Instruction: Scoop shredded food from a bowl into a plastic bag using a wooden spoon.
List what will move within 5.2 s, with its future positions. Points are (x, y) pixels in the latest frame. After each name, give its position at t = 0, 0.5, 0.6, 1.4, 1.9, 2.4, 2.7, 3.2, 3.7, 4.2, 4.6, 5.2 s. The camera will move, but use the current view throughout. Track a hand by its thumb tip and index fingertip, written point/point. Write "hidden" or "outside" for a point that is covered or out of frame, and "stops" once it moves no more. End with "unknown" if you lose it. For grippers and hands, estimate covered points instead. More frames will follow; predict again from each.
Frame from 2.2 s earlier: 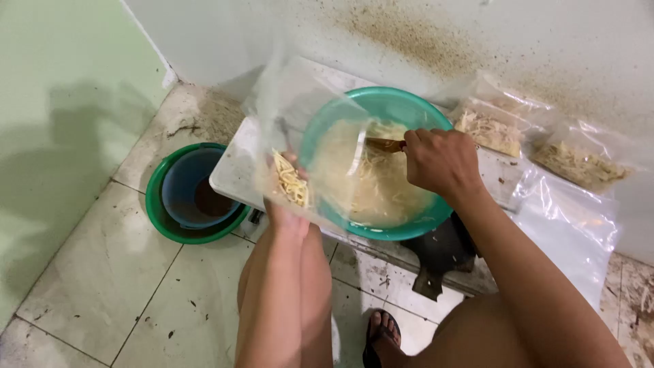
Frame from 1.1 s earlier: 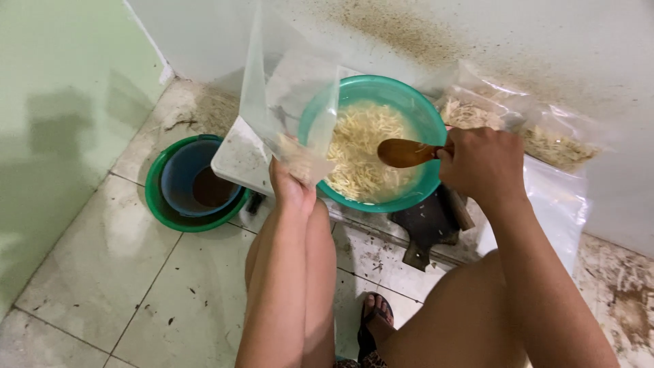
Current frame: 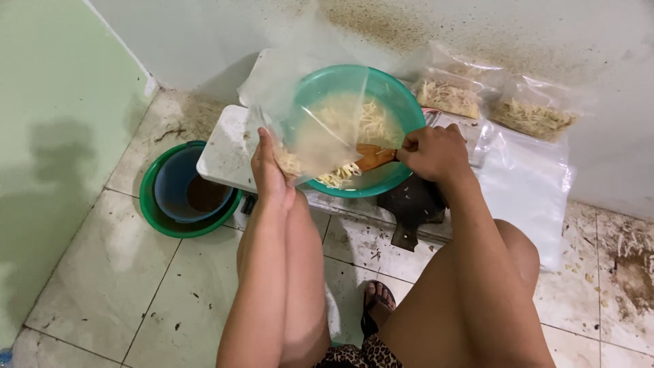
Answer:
clear plastic bag with shredded food: (312, 107) (313, 105) (303, 106) (307, 103) (300, 104) (298, 101) (300, 102) (309, 107) (307, 102) (305, 104) (307, 101) (313, 100)
wooden spoon: (393, 154) (400, 144) (404, 136) (375, 159) (381, 159) (394, 152) (384, 148) (379, 161) (376, 160) (395, 149) (383, 158) (381, 160)
left hand: (259, 135)/(276, 133) (258, 131)/(278, 129) (250, 132)/(273, 127) (249, 132)/(275, 128) (247, 131)/(271, 125) (246, 130)/(266, 124) (251, 131)/(269, 124) (264, 134)/(277, 125) stops
right hand: (404, 153)/(410, 159) (409, 145)/(416, 145) (413, 139)/(421, 139) (384, 153)/(390, 155) (393, 156)/(396, 159) (405, 150)/(410, 157) (392, 147)/(399, 150) (386, 158)/(393, 158) (383, 156)/(390, 160) (407, 146)/(414, 153) (388, 157)/(397, 156) (389, 155)/(396, 158)

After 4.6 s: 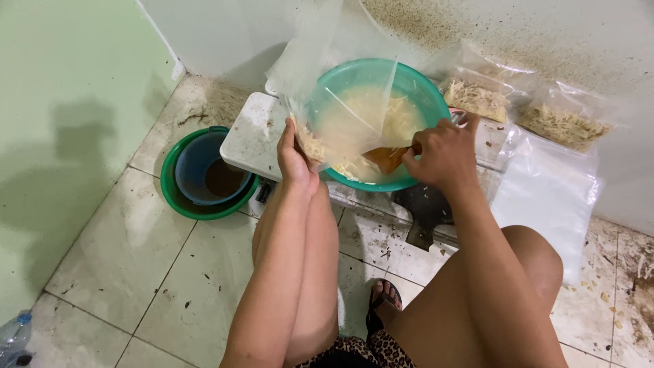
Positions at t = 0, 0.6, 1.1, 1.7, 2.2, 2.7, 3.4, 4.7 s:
wooden spoon: (407, 153) (405, 154) (404, 156) (406, 152) (395, 151) (393, 155) (421, 139) (438, 159)
right hand: (412, 152)/(421, 152) (414, 150)/(420, 154) (414, 150)/(420, 157) (418, 148)/(423, 152) (401, 143)/(406, 149) (400, 149)/(402, 147) (431, 149)/(434, 136) (467, 165)/(459, 149)

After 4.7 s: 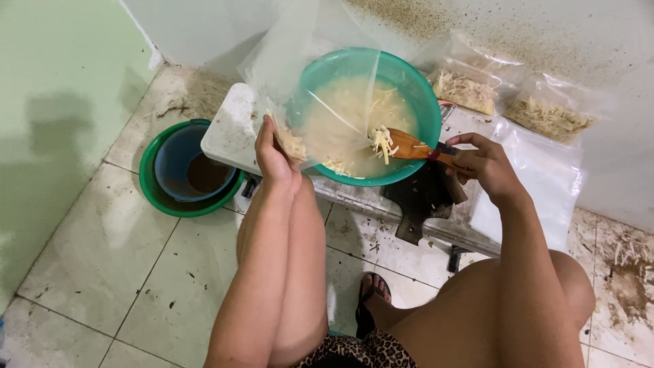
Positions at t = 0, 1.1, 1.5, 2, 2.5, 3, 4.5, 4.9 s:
long pale strip of shredded food: hidden hidden hidden (396, 158) (394, 157) (400, 148) (410, 138) (418, 140)
right hand: (459, 158)/(450, 143) (460, 159)/(443, 137) (439, 156)/(426, 157) (391, 171)/(405, 160) (398, 168)/(404, 166) (414, 153)/(414, 154) (424, 144)/(424, 142) (423, 144)/(427, 138)

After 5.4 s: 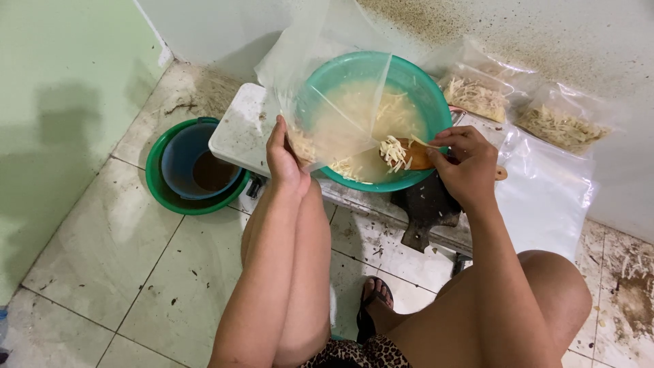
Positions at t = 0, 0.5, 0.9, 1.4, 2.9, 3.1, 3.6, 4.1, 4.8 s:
clear plastic bag with shredded food: (325, 90) (326, 90) (328, 91) (327, 92) (324, 104) (320, 99) (343, 104) (347, 103) (352, 98)
wooden spoon: (431, 157) (431, 157) (431, 157) (431, 157) (450, 143) (474, 119) (442, 87) (351, 108) (338, 98)
long pale strip of shredded food: (425, 143) (428, 143) (439, 134) (433, 167) (429, 195) stops
left hand: (279, 118)/(289, 111) (279, 118)/(290, 113) (281, 120)/(293, 116) (281, 118)/(294, 114) (251, 125)/(273, 124) (245, 122)/(269, 126) (267, 117)/(287, 127) (274, 134)/(300, 131) (284, 133)/(306, 132)
right hand: (427, 151)/(431, 145) (432, 150)/(435, 143) (444, 142)/(447, 136) (443, 166)/(437, 160) (461, 139)/(473, 150) (491, 108)/(498, 118) (485, 78)/(481, 74) (405, 119)/(404, 70) (397, 97)/(407, 70)

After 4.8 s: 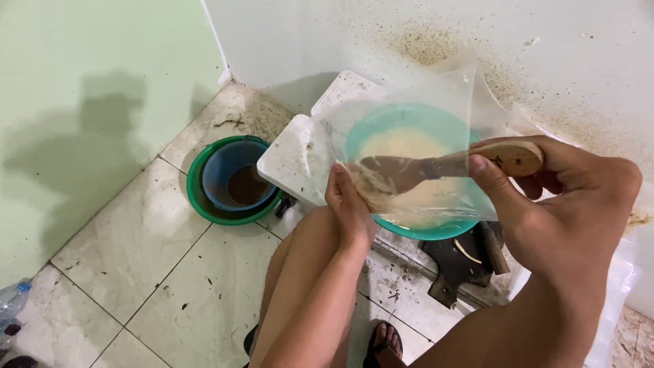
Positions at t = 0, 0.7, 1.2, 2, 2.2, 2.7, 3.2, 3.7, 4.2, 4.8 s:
clear plastic bag with shredded food: (409, 148) (411, 151) (420, 156) (438, 165) (439, 170) (447, 158) (392, 137) (296, 108) (331, 109) (316, 106)
wooden spoon: (434, 168) (446, 174) (451, 168) (484, 161) (449, 164) (456, 153) (473, 159) (485, 163) (467, 160) (454, 155)
left hand: (336, 170)/(357, 172) (336, 171)/(359, 168) (344, 173)/(364, 179) (334, 174)/(362, 163) (353, 173)/(369, 174) (357, 165)/(372, 169) (333, 156)/(339, 159) (324, 164)/(336, 159) (307, 153)/(341, 160) (310, 161)/(349, 165)
right hand: (473, 165)/(488, 144) (486, 173)/(499, 151) (497, 167)/(511, 143) (554, 148)/(565, 145) (508, 142)/(517, 137) (516, 137)/(521, 132) unknown

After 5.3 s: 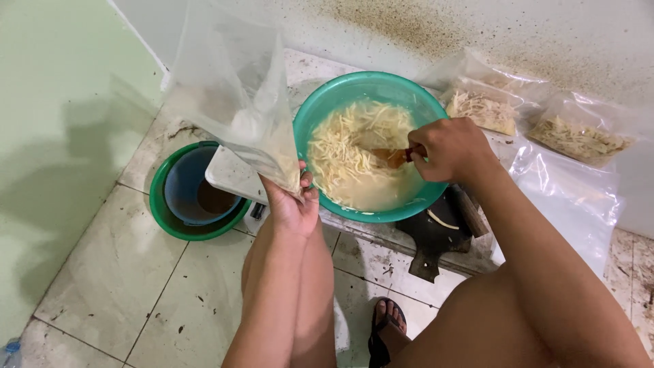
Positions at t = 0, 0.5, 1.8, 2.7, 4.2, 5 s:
clear plastic bag with shredded food: (240, 100) (248, 103) (238, 102) (236, 106) (277, 102) (295, 117)
wooden spoon: (407, 155) (409, 172) (403, 168) (400, 149) (410, 137) (427, 159)
left hand: (251, 165)/(296, 160) (253, 168)/(298, 163) (252, 165)/(294, 161) (250, 166)/(294, 161) (252, 156)/(292, 158) (257, 168)/(282, 157)
right hand: (418, 153)/(430, 157) (416, 173)/(424, 167) (413, 165)/(419, 167) (413, 149)/(416, 150) (425, 133)/(427, 138) (438, 162)/(441, 156)

